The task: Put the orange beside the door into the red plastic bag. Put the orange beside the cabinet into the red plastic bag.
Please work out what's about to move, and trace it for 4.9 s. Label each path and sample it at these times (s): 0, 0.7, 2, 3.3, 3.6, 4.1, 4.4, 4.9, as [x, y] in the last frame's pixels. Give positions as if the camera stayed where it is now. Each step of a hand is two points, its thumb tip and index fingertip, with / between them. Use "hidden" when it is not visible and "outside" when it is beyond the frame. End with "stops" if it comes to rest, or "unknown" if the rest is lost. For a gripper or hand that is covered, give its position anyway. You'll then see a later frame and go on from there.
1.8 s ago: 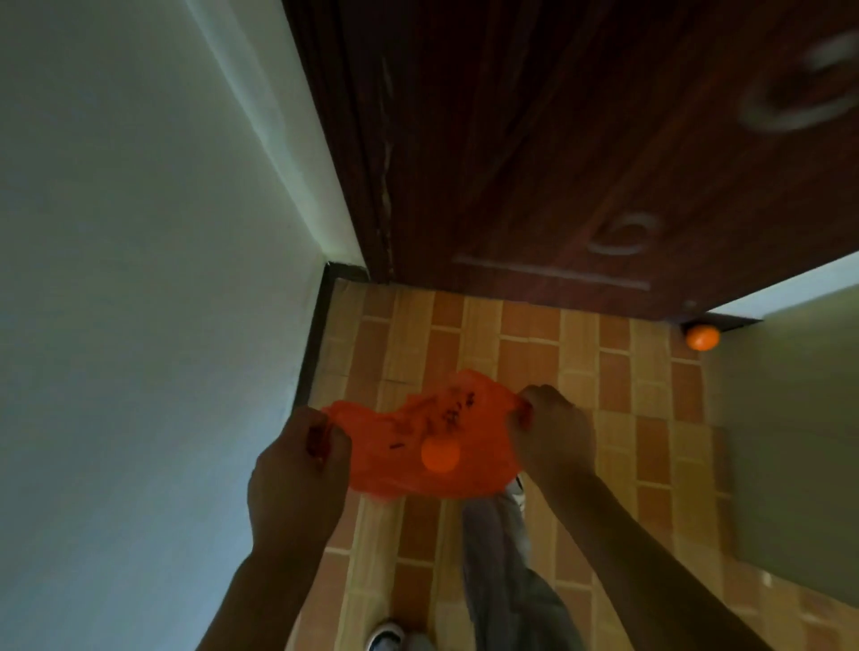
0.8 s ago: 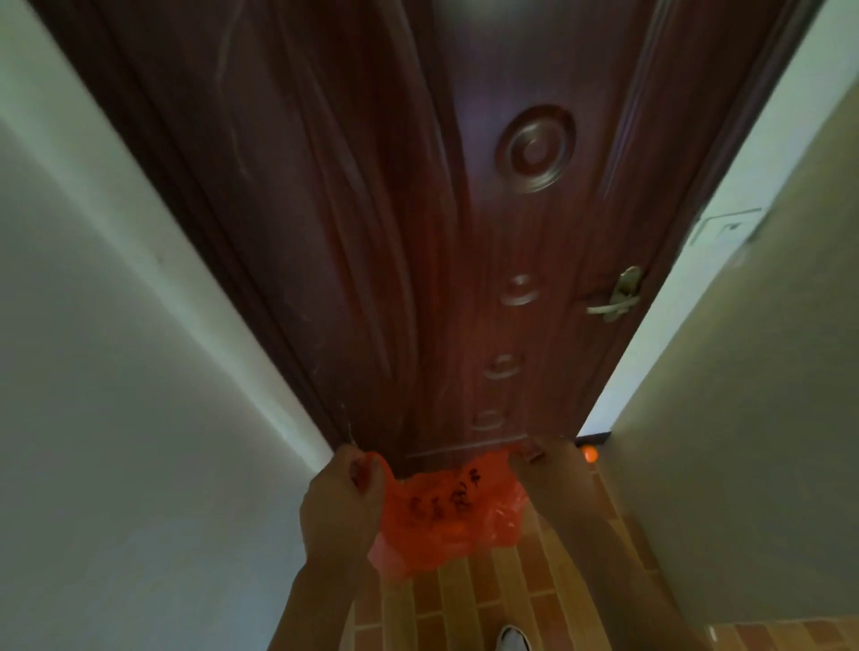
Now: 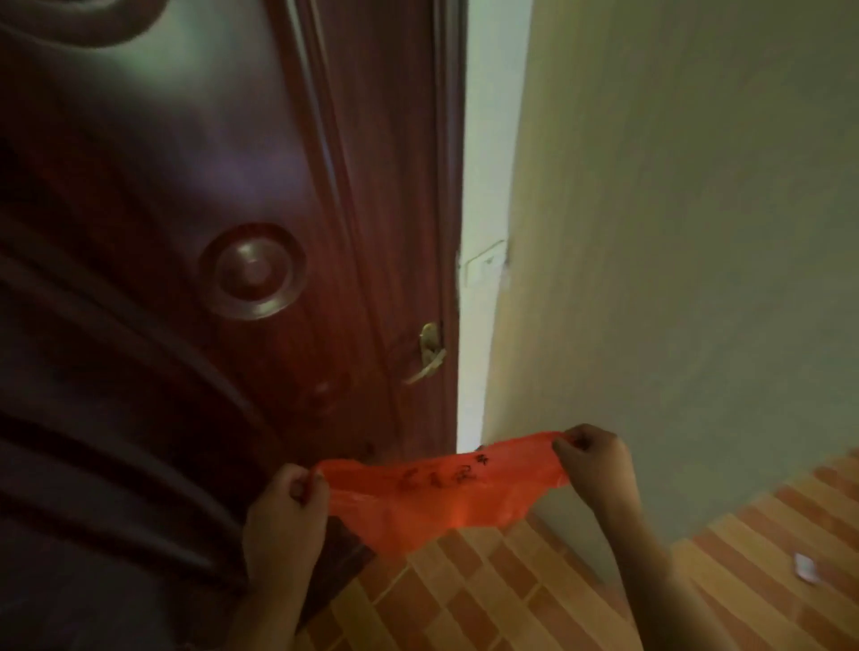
red plastic bag with black print: [440, 494] [535, 504] [538, 531] [504, 571] [527, 564] [536, 572] [536, 577] [548, 573]
orange: hidden hidden hidden [531, 568] [557, 567] [564, 571] [564, 571] hidden
left hand: [320, 476]/[313, 486] [457, 430]/[455, 434] [509, 504]/[510, 499] [505, 545]/[518, 534] [507, 552]/[521, 536] [520, 559]/[534, 543] [520, 554]/[530, 556] [522, 550]/[533, 556]
right hand: [556, 447]/[556, 451] [678, 527]/[673, 530] [580, 562]/[581, 560] [513, 591]/[511, 565] [540, 585]/[544, 559] [526, 567]/[536, 546] [548, 583]/[538, 572] [592, 591]/[594, 592]

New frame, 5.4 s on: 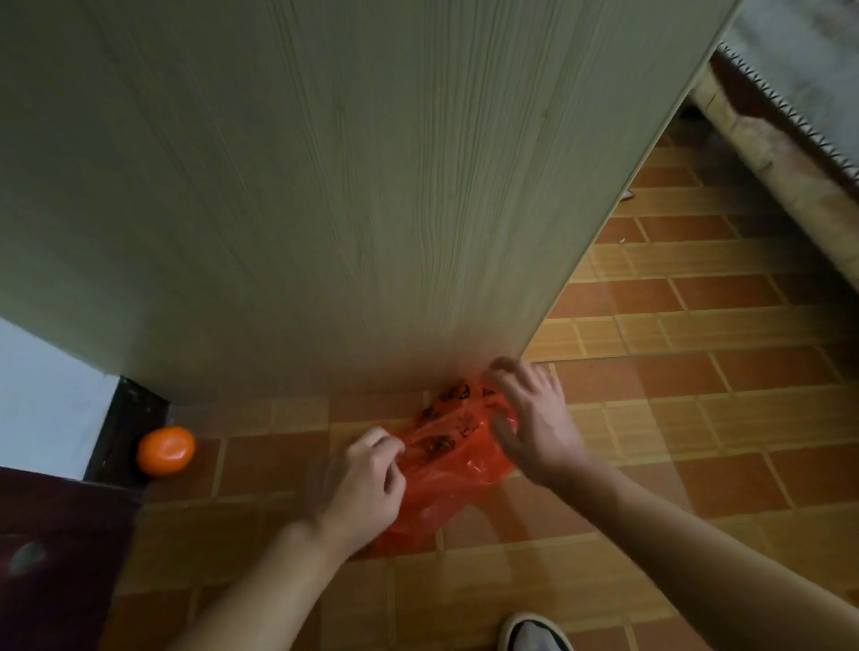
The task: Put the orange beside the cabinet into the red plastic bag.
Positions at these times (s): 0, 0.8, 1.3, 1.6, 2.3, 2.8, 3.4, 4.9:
red plastic bag with black print: [443, 460] [442, 478] [427, 481] [423, 498] [427, 510] [434, 509] [410, 520] [410, 520]
orange: hidden hidden [459, 446] [454, 483] [439, 529] stops
orange: [165, 451] [165, 451] [165, 451] [165, 451] [165, 451] [165, 451] [165, 451] [351, 426]
left hand: [394, 464]/[406, 451] [395, 451]/[424, 433] [354, 458]/[381, 407] [367, 443]/[383, 395] [404, 551]/[400, 446] [408, 511]/[403, 433] [272, 476]/[261, 435] [291, 454]/[282, 426]
right hand: [496, 410]/[480, 374] [477, 541]/[441, 477] [490, 590]/[451, 542] outside/[451, 629] [472, 551]/[470, 448] [472, 540]/[465, 443] [331, 485]/[327, 415] [354, 457]/[341, 393]

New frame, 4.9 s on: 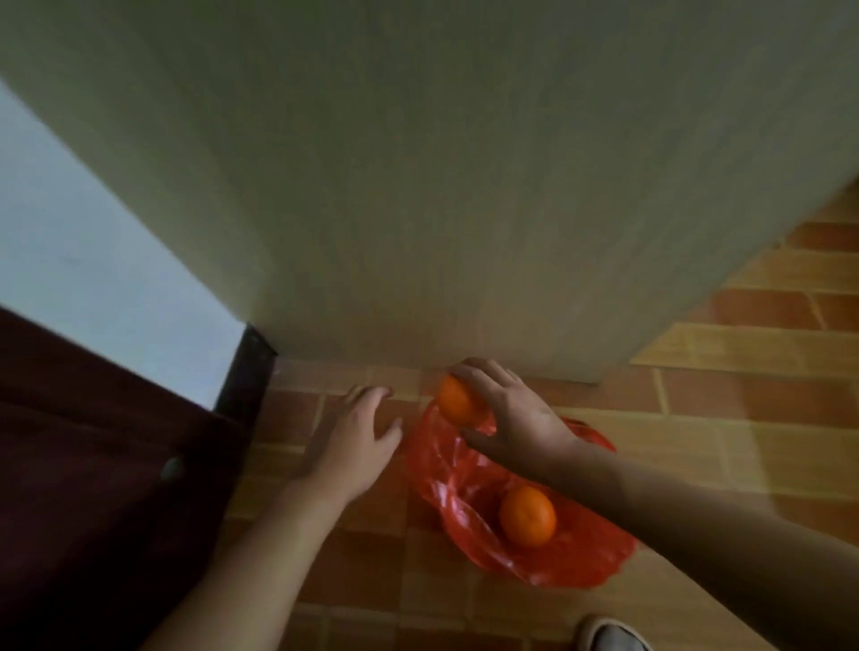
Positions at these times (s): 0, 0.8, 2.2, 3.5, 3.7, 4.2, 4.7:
red plastic bag with black print: [513, 501] [536, 498] [577, 491] hidden hidden hidden hidden
orange: [528, 515] [528, 515] [550, 512] hidden hidden hidden hidden
orange: [460, 399] [501, 465] [537, 465] hidden hidden hidden hidden
left hand: [399, 417]/[389, 389] [458, 416]/[462, 397] [543, 433]/[544, 432] unknown
right hand: [461, 430]/[453, 365] [524, 494]/[503, 429] [648, 473]/[654, 488] unknown

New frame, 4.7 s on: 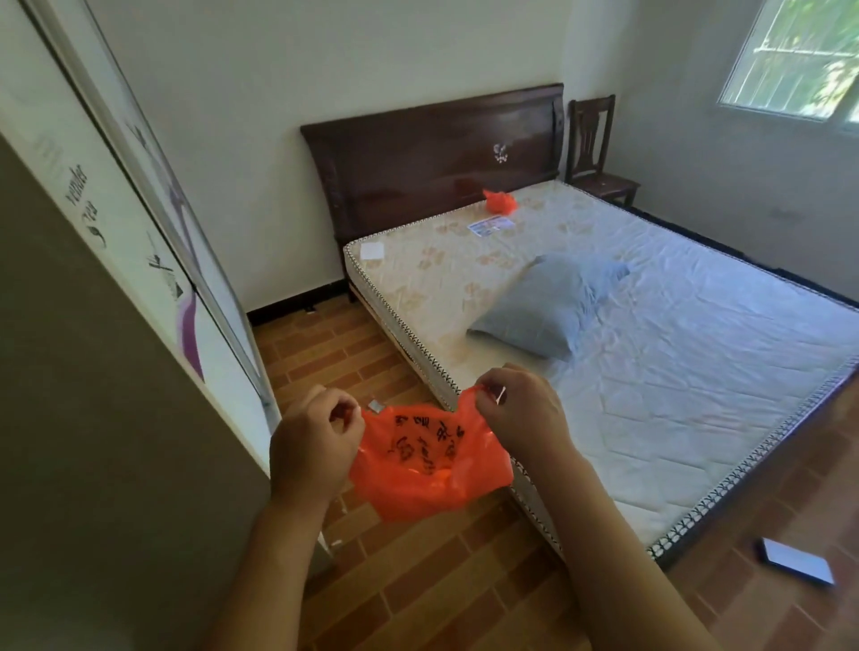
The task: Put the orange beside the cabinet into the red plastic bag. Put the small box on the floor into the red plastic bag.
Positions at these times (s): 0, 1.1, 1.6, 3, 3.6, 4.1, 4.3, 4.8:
red plastic bag with black print: [427, 456] [382, 295] [376, 271] [328, 251] [320, 271] [333, 330] [334, 355] [335, 393]
orange: hidden [381, 308] [387, 287] hidden [324, 269] [334, 329] [332, 357] [336, 392]
orange: hidden [360, 306] hidden hidden [311, 275] [323, 334] [321, 360] [325, 398]
left hand: [357, 410]/[356, 414] [345, 275]/[343, 273] [337, 245]/[338, 242] [286, 237]/[285, 236] [295, 277]/[293, 273] [312, 341]/[310, 336] [314, 360]/[312, 356] [317, 396]/[318, 392]
right hand: [480, 392]/[475, 391] [428, 268]/[428, 268] [409, 235]/[406, 236] [351, 224]/[346, 223] [346, 261]/[343, 261] [353, 320]/[353, 322] [353, 345]/[351, 347] [344, 383]/[341, 385]

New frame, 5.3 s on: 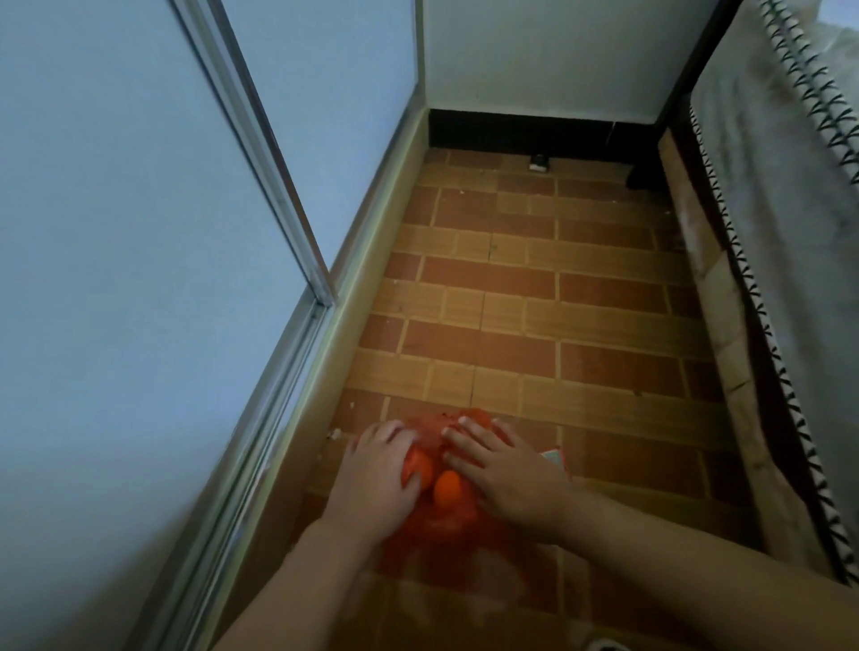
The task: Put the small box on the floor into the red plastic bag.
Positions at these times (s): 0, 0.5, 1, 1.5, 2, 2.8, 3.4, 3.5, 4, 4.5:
red plastic bag with black print: [443, 490] [445, 510] [455, 500] [450, 501] [442, 504] [440, 506] [450, 490] [454, 488] [471, 472] [477, 473]
left hand: [420, 467]/[424, 437] [419, 552]/[429, 473] [434, 474]/[416, 439] [439, 518]/[427, 449] [382, 493]/[375, 442] [419, 532]/[420, 479] [414, 504]/[400, 454] [428, 496]/[413, 451] [464, 485]/[457, 436] [474, 479]/[480, 444]
right hand: [482, 505]/[466, 473] [489, 533]/[462, 458] [523, 479]/[496, 420] [464, 528]/[450, 466] [498, 529]/[481, 447] [478, 554]/[453, 475] [508, 524]/[489, 453] [508, 510]/[495, 440] [531, 480]/[533, 411] [570, 493]/[577, 449]

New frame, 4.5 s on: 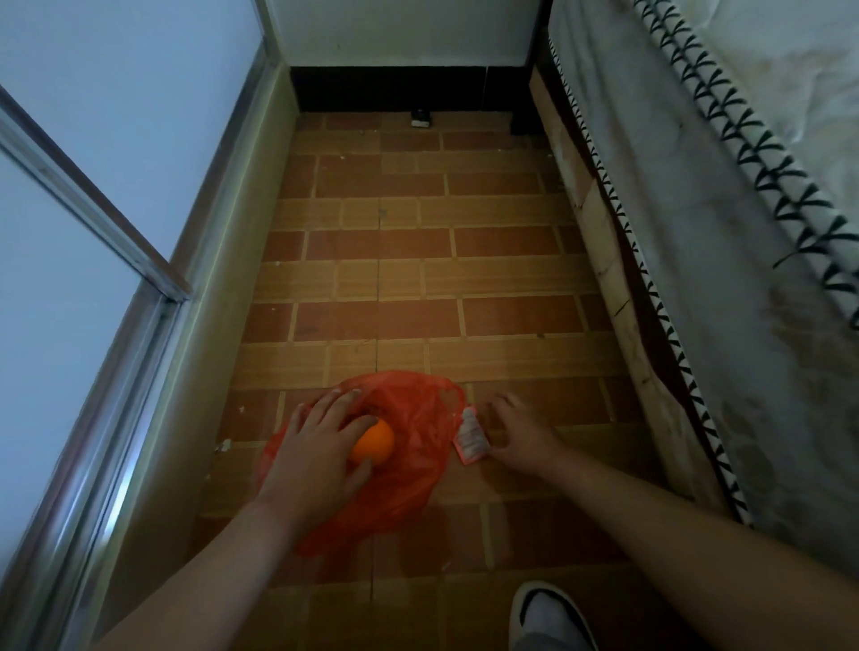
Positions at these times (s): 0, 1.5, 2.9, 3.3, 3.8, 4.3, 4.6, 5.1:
red plastic bag with black print: [376, 452] [356, 462] [356, 470] [356, 464] [357, 465] [360, 456] [347, 452] [294, 478]
orange: [372, 442] [372, 442] [372, 442] [372, 442] [372, 442] [372, 442] [365, 438] [333, 459]
orange: hidden hidden hidden hidden hidden hidden [303, 455] [255, 504]
small red and white box: [468, 435] [384, 436] [321, 494] [321, 494] [321, 494] [321, 494] [308, 466] hidden
left hand: [372, 460]/[377, 420] [323, 462]/[330, 408] [342, 467]/[338, 462] [345, 512]/[348, 488] [331, 508]/[327, 485] [320, 437]/[319, 425] [285, 425]/[283, 432] [120, 574]/[143, 525]
right hand: [483, 449]/[486, 403] [397, 428]/[395, 423] [423, 407]/[417, 403] [414, 426]/[404, 396] [414, 423]/[402, 390] [412, 407]/[398, 401] [404, 405]/[391, 404] [428, 412]/[421, 409]

